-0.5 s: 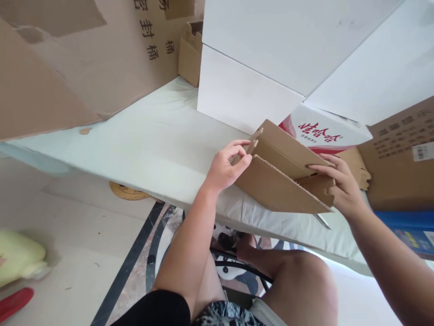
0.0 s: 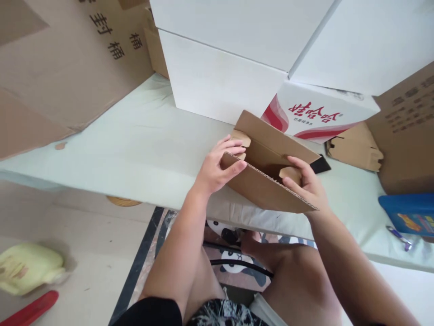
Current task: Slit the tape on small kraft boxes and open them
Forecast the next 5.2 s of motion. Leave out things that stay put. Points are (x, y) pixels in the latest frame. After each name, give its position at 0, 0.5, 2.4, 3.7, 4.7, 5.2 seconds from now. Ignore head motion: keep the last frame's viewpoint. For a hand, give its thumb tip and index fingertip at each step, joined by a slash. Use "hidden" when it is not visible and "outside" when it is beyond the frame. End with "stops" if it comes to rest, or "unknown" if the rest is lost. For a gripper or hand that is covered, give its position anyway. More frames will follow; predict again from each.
small kraft cardboard box: (269, 165) (271, 169) (287, 185) (299, 192) (298, 193) (301, 190)
white utility knife: (321, 209) (321, 209) (321, 209) (351, 191) (337, 196) hidden
left hand: (248, 163)/(247, 154) (257, 150)/(244, 131) (258, 154)/(245, 167) (281, 199)/(283, 185) (282, 198)/(285, 186) (280, 192)/(282, 170)
right hand: (280, 178)/(287, 158) (300, 191)/(286, 182) (330, 195)/(321, 178) (354, 190)/(359, 192) (324, 191)/(335, 198) unknown

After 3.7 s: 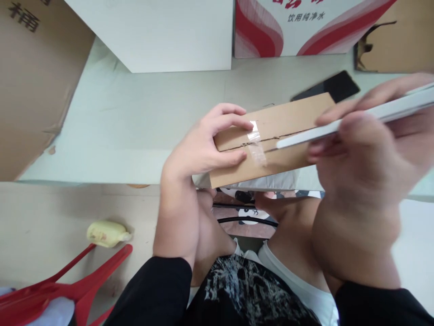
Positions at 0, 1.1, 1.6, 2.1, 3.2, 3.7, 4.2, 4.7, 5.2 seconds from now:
small kraft cardboard box: (271, 140) (267, 143) (270, 137) (269, 128) (273, 123) (266, 130) (268, 90) (262, 86) (319, 39)
white utility knife: (359, 118) (328, 132) hidden hidden hidden hidden hidden hidden hidden
left hand: (246, 156)/(250, 136) (247, 154)/(252, 136) (243, 146)/(245, 114) (222, 111)/(203, 122) (193, 109)/(232, 128) unknown
right hand: (345, 113)/(356, 114) (292, 131)/(313, 136) unknown

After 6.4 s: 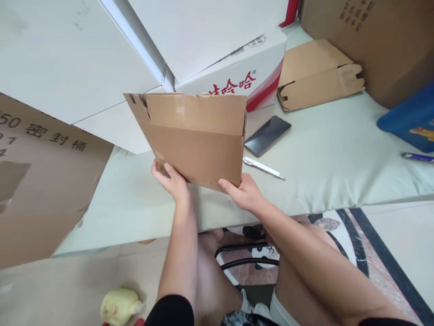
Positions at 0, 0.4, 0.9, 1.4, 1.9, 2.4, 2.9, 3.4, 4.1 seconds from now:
small kraft cardboard box: (193, 140) (196, 115) outside (338, 26) (317, 70) (316, 77) stops
right hand: (219, 182)/(220, 186) (230, 173)/(220, 174) (232, 164)/(230, 166) (272, 139)/(270, 143) (300, 128)/(296, 134) (301, 128)/(296, 132) (286, 137)/(281, 142) (239, 170)/(242, 175) (141, 185)/(141, 186)

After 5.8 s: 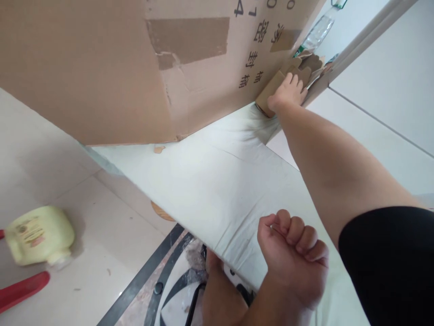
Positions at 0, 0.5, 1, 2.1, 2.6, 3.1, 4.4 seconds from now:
small kraft cardboard box: (279, 89) (279, 87) (288, 82) hidden hidden hidden hidden
left hand: (278, 219)/(281, 239) (283, 223)/(286, 242) (279, 218)/(282, 236) (381, 232)/(352, 212) (426, 286)/(396, 257) outside/(409, 273) outside
right hand: (271, 97)/(289, 77) (283, 84)/(296, 72) (274, 101)/(279, 88) outside outside outside outside

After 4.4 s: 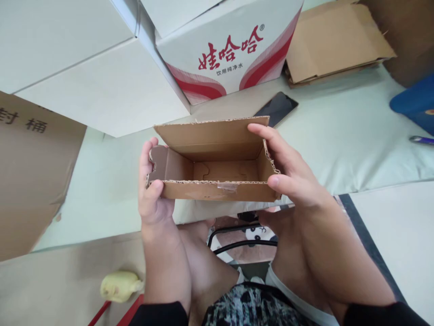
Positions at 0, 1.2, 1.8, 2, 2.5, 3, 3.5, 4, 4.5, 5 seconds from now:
small kraft cardboard box: (214, 163) (216, 170) (216, 173) (217, 176) stops
left hand: (159, 182)/(151, 144) (167, 176)/(181, 162) (178, 171)/(175, 165) (174, 171)/(160, 163) (172, 170)/(156, 166) stops
right hand: (262, 183)/(245, 130) (242, 164)/(233, 149) (251, 163)/(245, 138) (258, 160)/(241, 164) (248, 160)/(242, 166) stops

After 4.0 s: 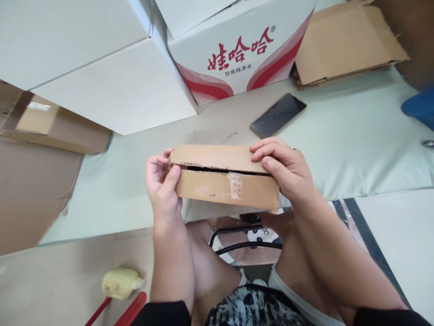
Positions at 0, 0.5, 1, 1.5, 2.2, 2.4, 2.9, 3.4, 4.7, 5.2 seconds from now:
left hand: (180, 167)/(166, 164) (179, 167)/(166, 165) (179, 167)/(167, 164) (178, 167)/(167, 165) (184, 170)/(180, 159) (185, 167)/(183, 162) (179, 165)/(176, 161) (183, 167)/(177, 155) (183, 165)/(177, 157) (184, 165)/(179, 159)
right hand: (259, 158)/(253, 165) (259, 158)/(253, 165) (260, 158)/(253, 165) (260, 158)/(253, 165) (259, 160)/(254, 166) (258, 161)/(251, 166) (287, 143)/(277, 142) (273, 158)/(269, 154) unknown

